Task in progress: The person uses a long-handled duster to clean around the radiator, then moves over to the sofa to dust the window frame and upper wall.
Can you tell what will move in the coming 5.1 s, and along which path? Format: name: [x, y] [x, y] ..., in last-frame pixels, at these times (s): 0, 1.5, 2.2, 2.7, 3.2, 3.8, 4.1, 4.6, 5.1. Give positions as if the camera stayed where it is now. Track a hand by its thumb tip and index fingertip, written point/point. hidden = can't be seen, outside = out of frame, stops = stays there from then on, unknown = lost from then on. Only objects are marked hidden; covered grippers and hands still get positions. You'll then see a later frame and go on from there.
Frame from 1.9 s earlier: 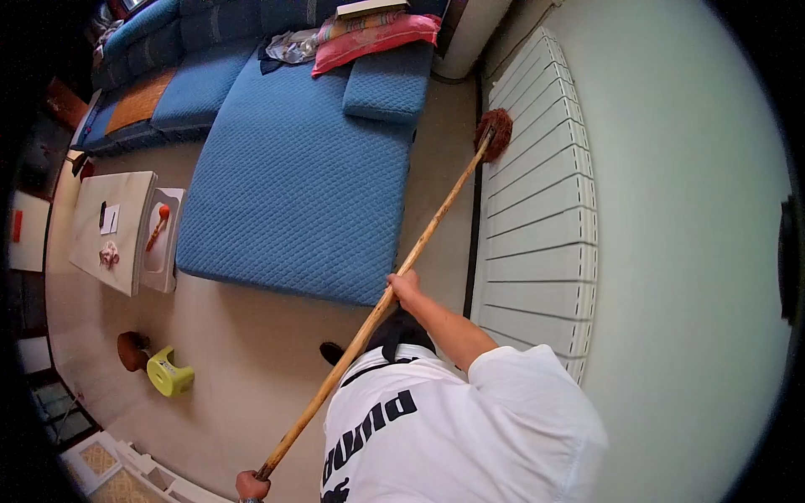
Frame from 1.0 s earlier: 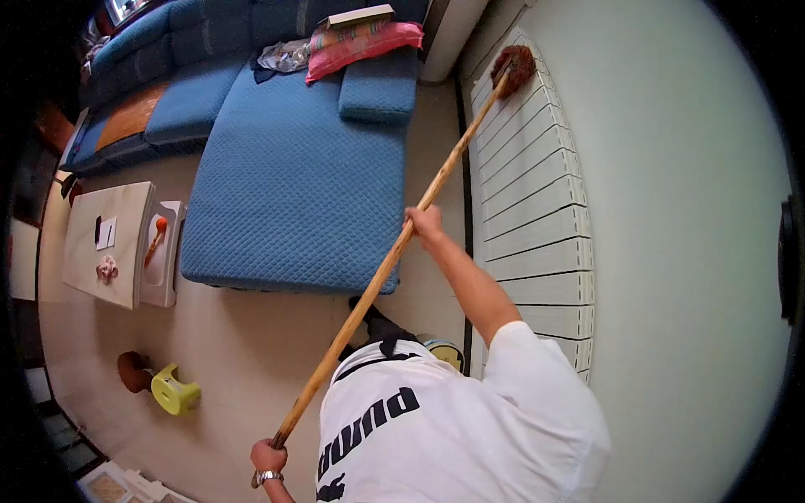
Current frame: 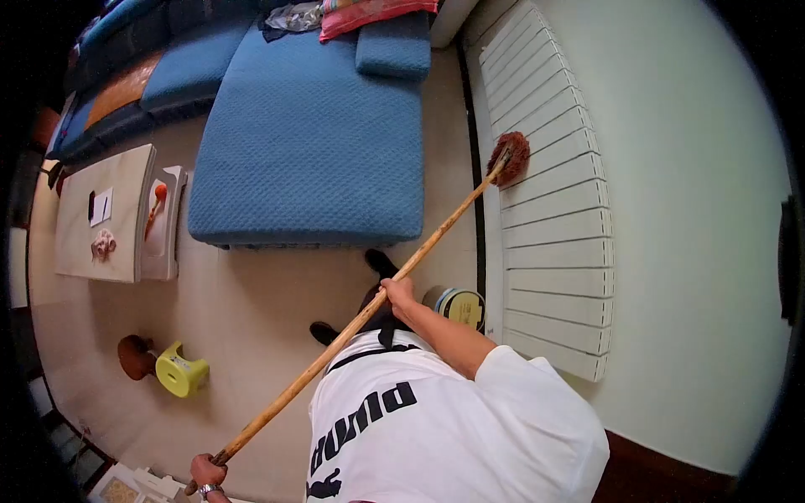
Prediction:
long wooden-handled duster with reddish-brown head: [400, 274] [384, 290] [372, 335] [408, 315] [399, 328] [394, 335] [378, 373] [373, 377] [368, 366]
left hand: [220, 464]/[215, 462] [218, 457]/[211, 455] [206, 477]/[197, 472] [232, 470]/[226, 466] outside/[233, 501] [230, 493]/[223, 488] [220, 481]/[216, 478] [215, 494]/[211, 490] [212, 497]/[205, 491]
right hand: [383, 281]/[385, 284] [385, 276]/[386, 278] [370, 320]/[372, 323] [385, 328]/[388, 332] [384, 331]/[386, 333] [374, 347]/[375, 350] [366, 384]/[367, 387] [362, 375]/[364, 376] [361, 360]/[363, 362]

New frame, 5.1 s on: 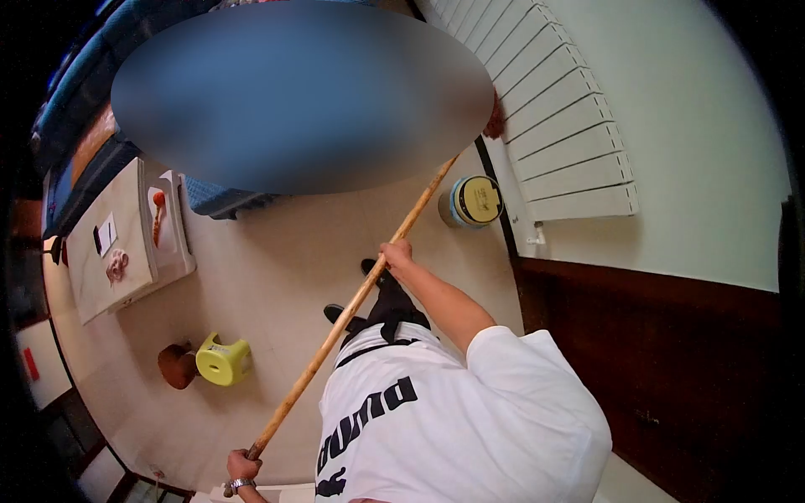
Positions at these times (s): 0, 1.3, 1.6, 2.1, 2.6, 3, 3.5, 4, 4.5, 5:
long wooden-handled duster with reddish-brown head: [390, 248] [397, 271] [393, 287] [385, 286] [392, 263] [392, 244] [394, 183] [408, 124] [415, 160] [396, 191]
left hand: [260, 463]/[251, 458] [248, 467]/[237, 459] [235, 466]/[224, 457] [230, 460]/[226, 462] [250, 451]/[248, 455] [246, 443]/[245, 450] [265, 432]/[266, 442] [296, 411]/[293, 417] [300, 415]/[297, 426] [287, 421]/[284, 427]
right hand: [381, 247]/[384, 249] [385, 274]/[391, 276] [383, 288]/[388, 289] [369, 295]/[372, 296] [368, 283]/[369, 282] [376, 251]/[369, 250] [382, 176]/[377, 178] [408, 100]/[409, 111] [407, 146]/[410, 158] [378, 184]/[380, 195]

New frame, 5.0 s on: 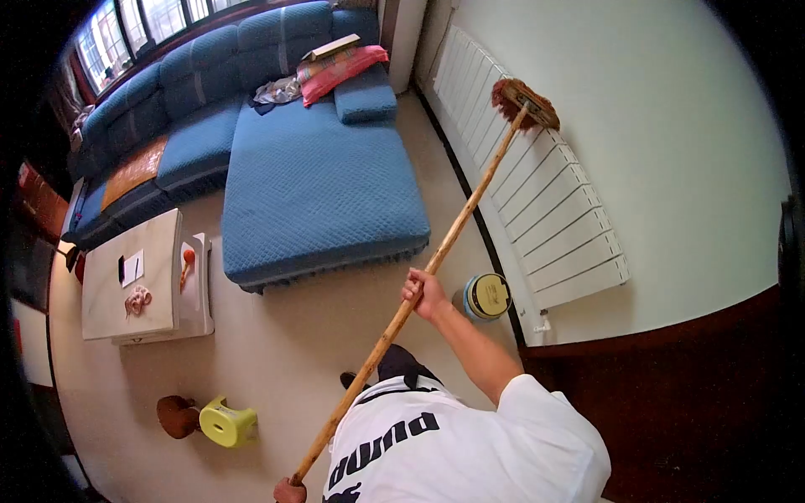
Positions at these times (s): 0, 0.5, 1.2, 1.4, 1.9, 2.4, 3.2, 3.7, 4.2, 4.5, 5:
long wooden-handled duster with reddish-brown head: [425, 277] [422, 218] [417, 212] [404, 239] [352, 321] [279, 315] [178, 261] [140, 267] [152, 210] [160, 186] [160, 159]
left hand: [299, 478]/[295, 485] [312, 447]/[310, 451] [352, 443]/[349, 447] [333, 468]/[330, 472] [287, 493]/[285, 494] [251, 483]/[248, 484] [170, 429]/[167, 431] [103, 362]/[102, 361] [92, 286]/[89, 283] [93, 263]/[91, 261] [96, 222]/[93, 220]
right hand: [413, 269]/[415, 278] [413, 204]/[416, 212] [411, 187]/[416, 192] [397, 216]/[404, 221] [368, 263]/[374, 270] [298, 246]/[302, 252] [190, 203]/[192, 208] [180, 210]/[178, 217] [196, 179]/[191, 183] [196, 156]/[190, 161] [189, 138]/[184, 142]

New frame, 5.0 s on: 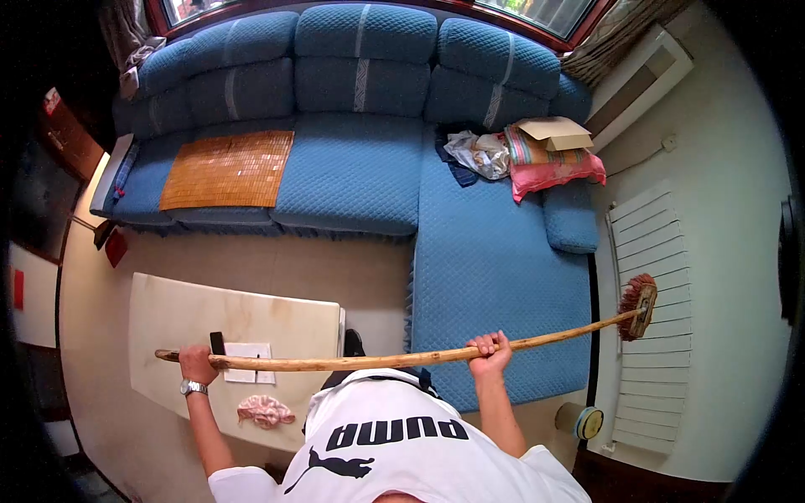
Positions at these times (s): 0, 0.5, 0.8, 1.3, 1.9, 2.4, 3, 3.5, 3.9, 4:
long wooden-handled duster with reddish-brown head: [443, 356] [442, 285] [459, 218] [467, 184] [447, 151] [445, 94] [441, 44] [459, 47] [480, 54] [483, 54]
left hand: [214, 362]/[208, 360] [211, 286]/[207, 283] [218, 246]/[213, 242] [227, 243]/[222, 240] [243, 249]/[236, 252] unknown
right hand: [501, 331]/[498, 343] [496, 271]/[494, 281] [493, 203]/[492, 210] [489, 159]/[489, 164] [460, 124]/[457, 128] unknown

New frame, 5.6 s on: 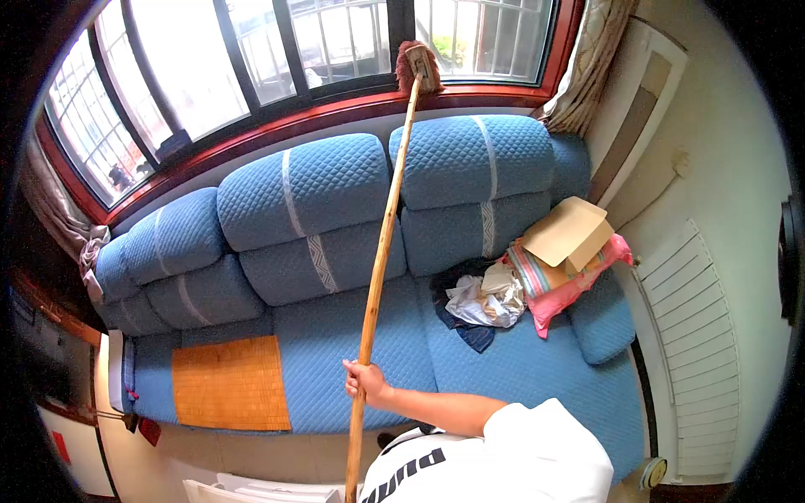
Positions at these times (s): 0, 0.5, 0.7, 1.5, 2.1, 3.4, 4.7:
long wooden-handled duster with reddish-brown head: hidden hidden hidden [477, 161] [511, 151] [579, 178] [612, 115]

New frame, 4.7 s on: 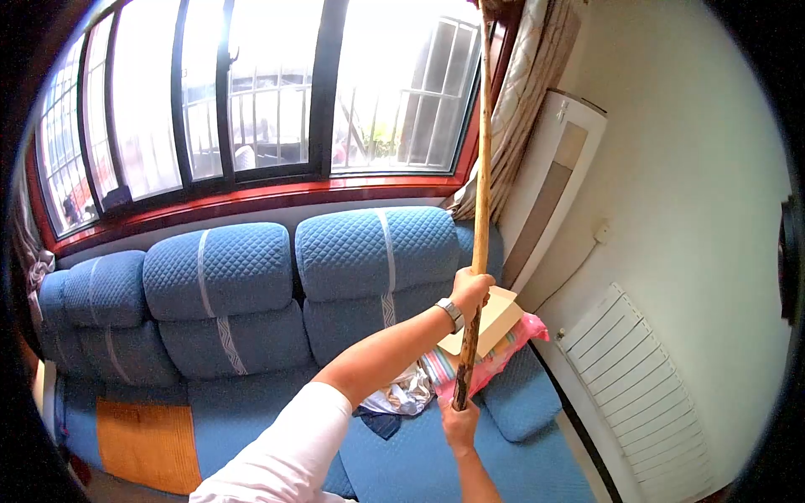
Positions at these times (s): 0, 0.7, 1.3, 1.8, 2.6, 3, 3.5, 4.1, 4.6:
long wooden-handled duster with reddish-brown head: [483, 201] [481, 172] [489, 140] [461, 115] [408, 93] [459, 101] [502, 64] outside [453, 79]
left hand: [492, 281]/[487, 281] [500, 269]/[492, 268] [445, 311]/[433, 316] [269, 442]/[264, 440] [256, 440]/[253, 439] [280, 431]/[275, 431] [295, 432]/[291, 435] [299, 437]/[295, 439] [292, 435]/[290, 436]
right hand: [440, 402]/[450, 413] [448, 394]/[455, 402] [479, 354]/[483, 359] [459, 367]/[462, 365] [407, 373]/[426, 354] [457, 329]/[472, 317] [499, 228]/[516, 215] [518, 128]/[533, 115] [442, 293]/[470, 262]

